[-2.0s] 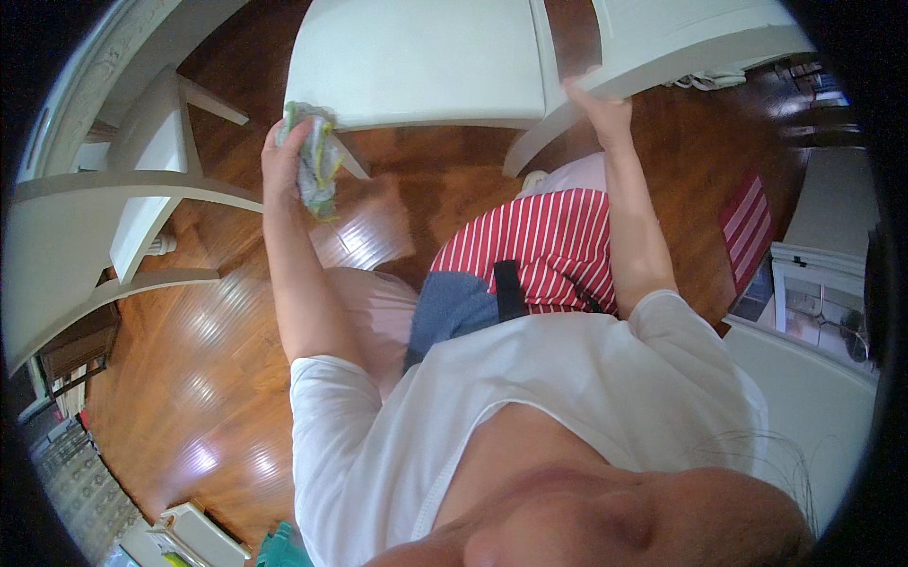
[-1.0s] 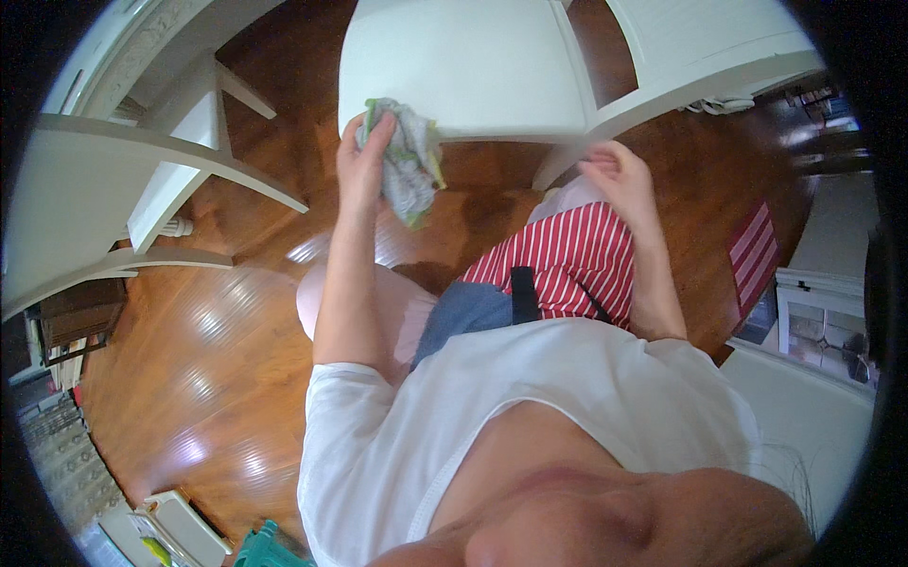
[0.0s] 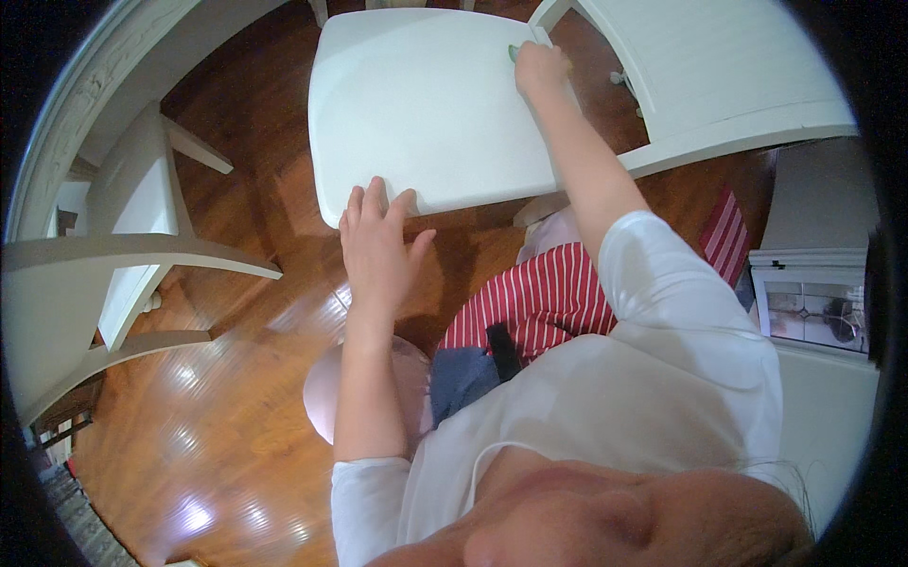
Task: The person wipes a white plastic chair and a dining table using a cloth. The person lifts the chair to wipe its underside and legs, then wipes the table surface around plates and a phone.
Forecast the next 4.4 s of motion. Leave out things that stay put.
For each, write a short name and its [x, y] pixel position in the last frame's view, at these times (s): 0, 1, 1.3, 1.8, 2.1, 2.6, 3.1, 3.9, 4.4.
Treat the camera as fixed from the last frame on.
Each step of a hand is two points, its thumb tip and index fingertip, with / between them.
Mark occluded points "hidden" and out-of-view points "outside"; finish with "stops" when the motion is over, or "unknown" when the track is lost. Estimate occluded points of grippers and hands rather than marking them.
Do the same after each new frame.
gray cloth with green-yellow edging: [526, 57] [532, 108] [531, 152] [470, 246] [530, 173] [468, 249] [465, 240] [362, 219] [374, 232]
left hand: [423, 230]/[407, 195] [409, 214]/[395, 180] [400, 212]/[386, 177] [391, 205]/[375, 171] [391, 213]/[376, 178] [394, 212]/[379, 180] [477, 245]/[433, 192] [367, 208]/[307, 207] [351, 230]/[340, 234]
right hand: [526, 60]/[530, 59] [526, 93]/[541, 87] [519, 137]/[540, 124] [457, 234]/[457, 206] [516, 160]/[529, 129] [465, 243]/[463, 217] [468, 206]/[445, 190] [435, 108]/[446, 75] [440, 109]/[451, 75]

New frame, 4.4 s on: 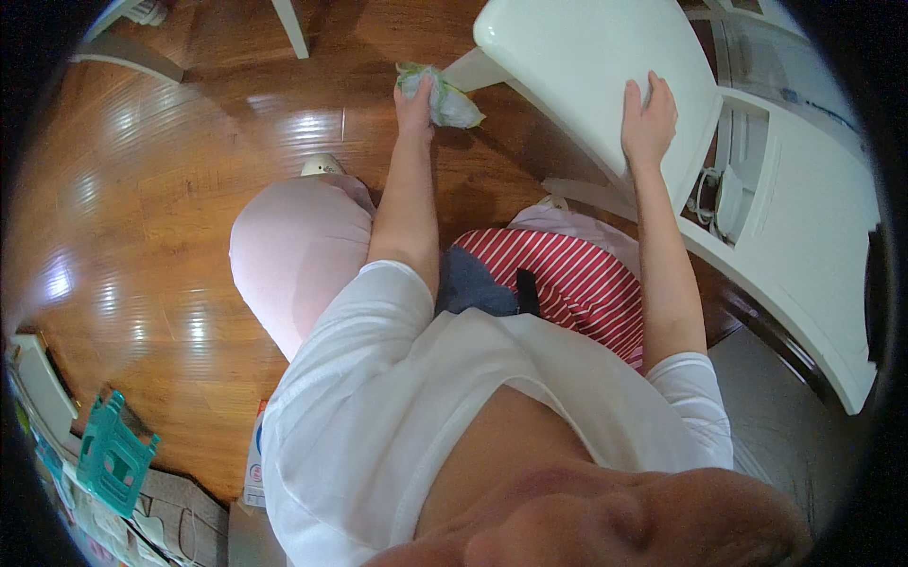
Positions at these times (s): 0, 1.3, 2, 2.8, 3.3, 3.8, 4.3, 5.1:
gray cloth with green-yellow edging: [441, 98] [481, 37] [430, 100] [476, 58] [369, 52] [421, 115] [433, 104] [466, 75]
left hand: [427, 80]/[405, 75] [489, 42]/[478, 39] [407, 88]/[409, 84] [431, 26]/[460, 16] [338, 25]/[344, 18] [431, 29]/[414, 33] [395, 59]/[394, 67] [461, 39]/[486, 41]
right hand: [626, 81]/[649, 70] [651, 96]/[672, 86] [648, 97]/[670, 84] [615, 70]/[639, 63] [613, 73]/[639, 67] [617, 86]/[646, 79] [612, 89]/[643, 81] [619, 71]/[643, 65]

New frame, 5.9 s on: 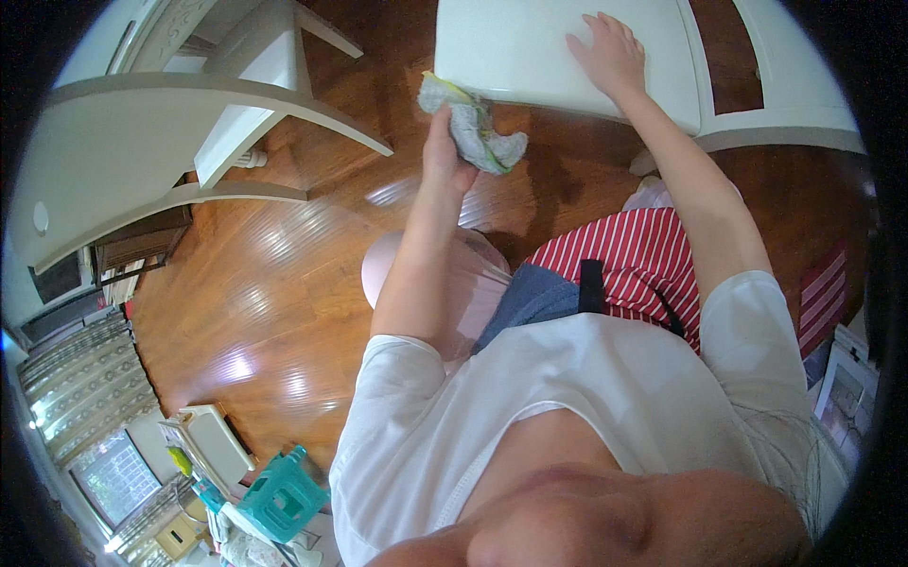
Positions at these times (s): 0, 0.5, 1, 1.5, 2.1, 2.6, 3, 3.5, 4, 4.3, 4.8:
gray cloth with green-yellow edging: [472, 126] [489, 113] [492, 118] [493, 113] [470, 102] [452, 96] [479, 104] [506, 111] [486, 97] [485, 97] [515, 108]
white dining chair: [674, 50] [674, 50] [674, 50] [675, 46] [665, 42] [651, 44] stops
left hand: [442, 104]/[466, 97] [463, 86]/[491, 85] [470, 89]/[492, 88] [465, 86]/[495, 84] [443, 78]/[470, 71] [419, 76]/[439, 66] [456, 80]/[477, 78] [488, 82]/[506, 85] [466, 73]/[486, 70] [465, 72]/[480, 69] [510, 89]/[517, 84]
right hand: [573, 38]/[590, 15] [586, 34]/[597, 15] [713, 144]/[712, 141] [727, 116]/[737, 116] [705, 112]/[711, 112] [665, 113]/[673, 107] [664, 113]/[673, 107] [662, 117]/[668, 104] [637, 113]/[646, 100] stops

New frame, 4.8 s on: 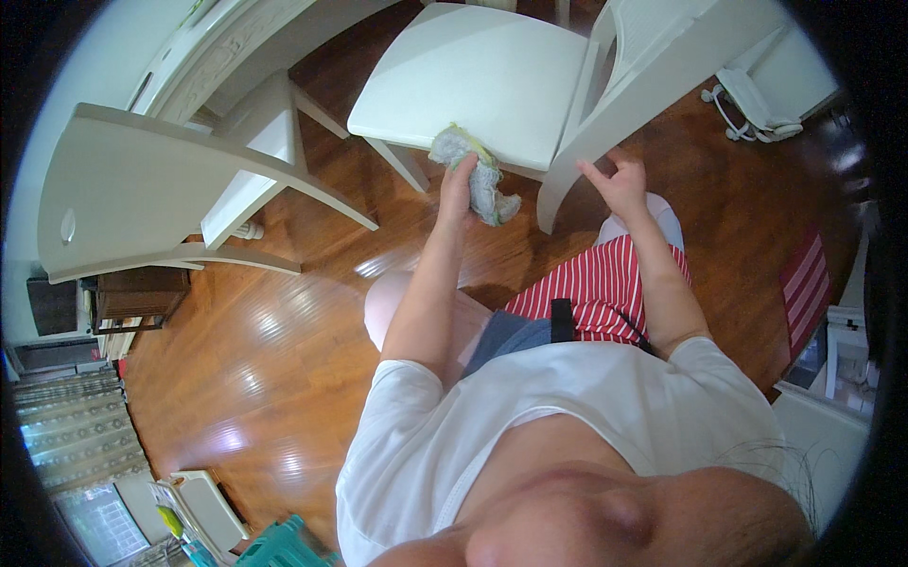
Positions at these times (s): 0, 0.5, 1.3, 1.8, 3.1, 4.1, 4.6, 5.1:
gray cloth with green-yellow edging: [478, 173] [451, 164] [477, 159] [431, 146] [275, 163] [448, 180] [517, 186] [537, 170]
white dining chair: [579, 96] [556, 87] [510, 66] [501, 39] [405, 66] [381, 47] stops
left hand: [472, 155]/[479, 151] [439, 147]/[444, 143] [515, 185]/[459, 156] [483, 148]/[434, 130] [309, 143]/[276, 167] [457, 160]/[438, 160] [495, 186]/[500, 183] [420, 179]/[406, 166]
right hand: [579, 163]/[586, 147] [540, 163]/[547, 147] [597, 110]/[590, 105] [607, 117]/[596, 118] outside [500, 158]/[507, 153] [511, 196]/[504, 163] [529, 180]/[526, 147]

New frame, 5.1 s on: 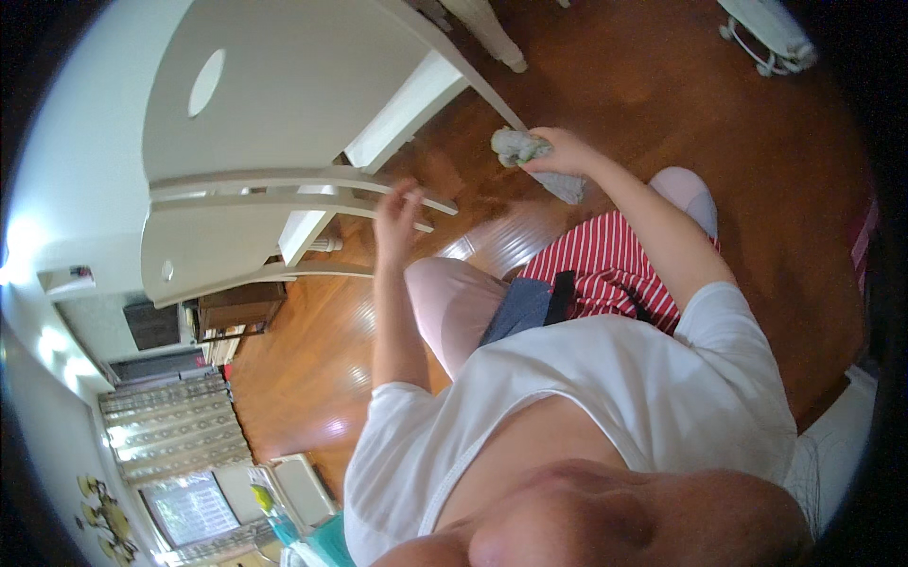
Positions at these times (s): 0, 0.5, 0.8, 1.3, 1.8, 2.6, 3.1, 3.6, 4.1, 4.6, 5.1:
gray cloth with green-yellow edging: [535, 157] [548, 140] [555, 136] [553, 134] outside [568, 166] [607, 171] [637, 164] [601, 127] [589, 145] [597, 122]
left hand: [418, 192]/[411, 182] [171, 60]/[167, 67] [186, 52]/[167, 76] [163, 59]/[166, 69] [173, 43]/[174, 53] [181, 33]/[175, 43] [213, 36]/[173, 53] [210, 65]/[164, 76] [206, 53]/[165, 68] [133, 136]/[127, 140] [95, 166]/[102, 180]
right hand: [524, 170]/[523, 137] [537, 138]/[543, 115] [544, 137]/[550, 110] [542, 132]/[550, 107] outside [561, 169]/[562, 144] [599, 164]/[607, 153] [632, 151]/[639, 139] [589, 119]/[600, 103] [593, 119]/[582, 128] [598, 98]/[590, 113]

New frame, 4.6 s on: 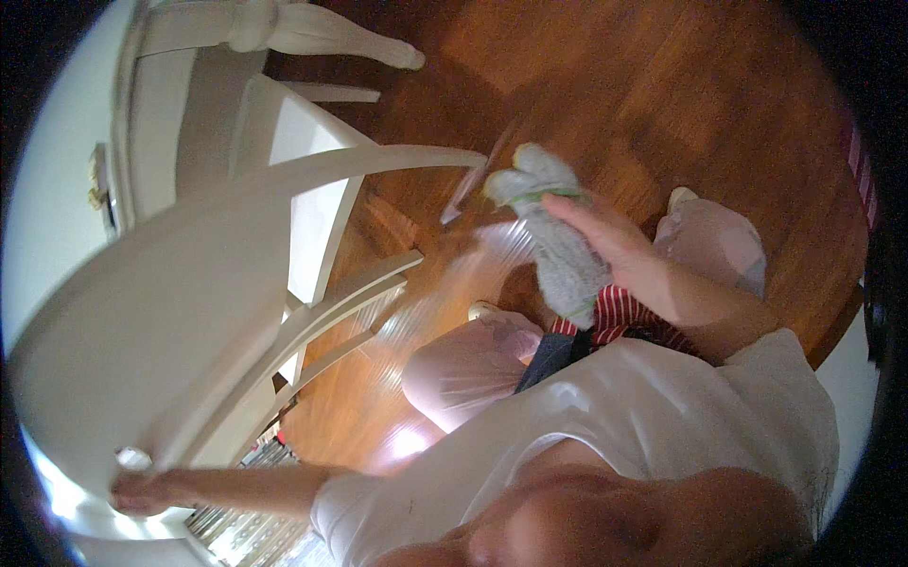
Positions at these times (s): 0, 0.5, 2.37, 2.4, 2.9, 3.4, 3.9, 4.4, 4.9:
gray cloth with green-yellow edging: [552, 230] [545, 159] [200, 137] [127, 148] [134, 196] [451, 138] [462, 125] [473, 112] hidden
left hand: [118, 482]/[115, 479] [134, 544]/[144, 539] [75, 404]/[112, 421] [76, 400]/[114, 419] [105, 421]/[137, 439] [116, 472]/[134, 478] [95, 466]/[114, 470] [96, 453]/[117, 462] [87, 423]/[112, 437]
right hand: [547, 192]/[532, 193] [535, 121]/[527, 137] [180, 120]/[228, 130] [105, 132]/[154, 144] [164, 225]/[109, 187] [435, 144]/[450, 132] [330, 72]/[331, 58] [462, 119]/[452, 105] unknown

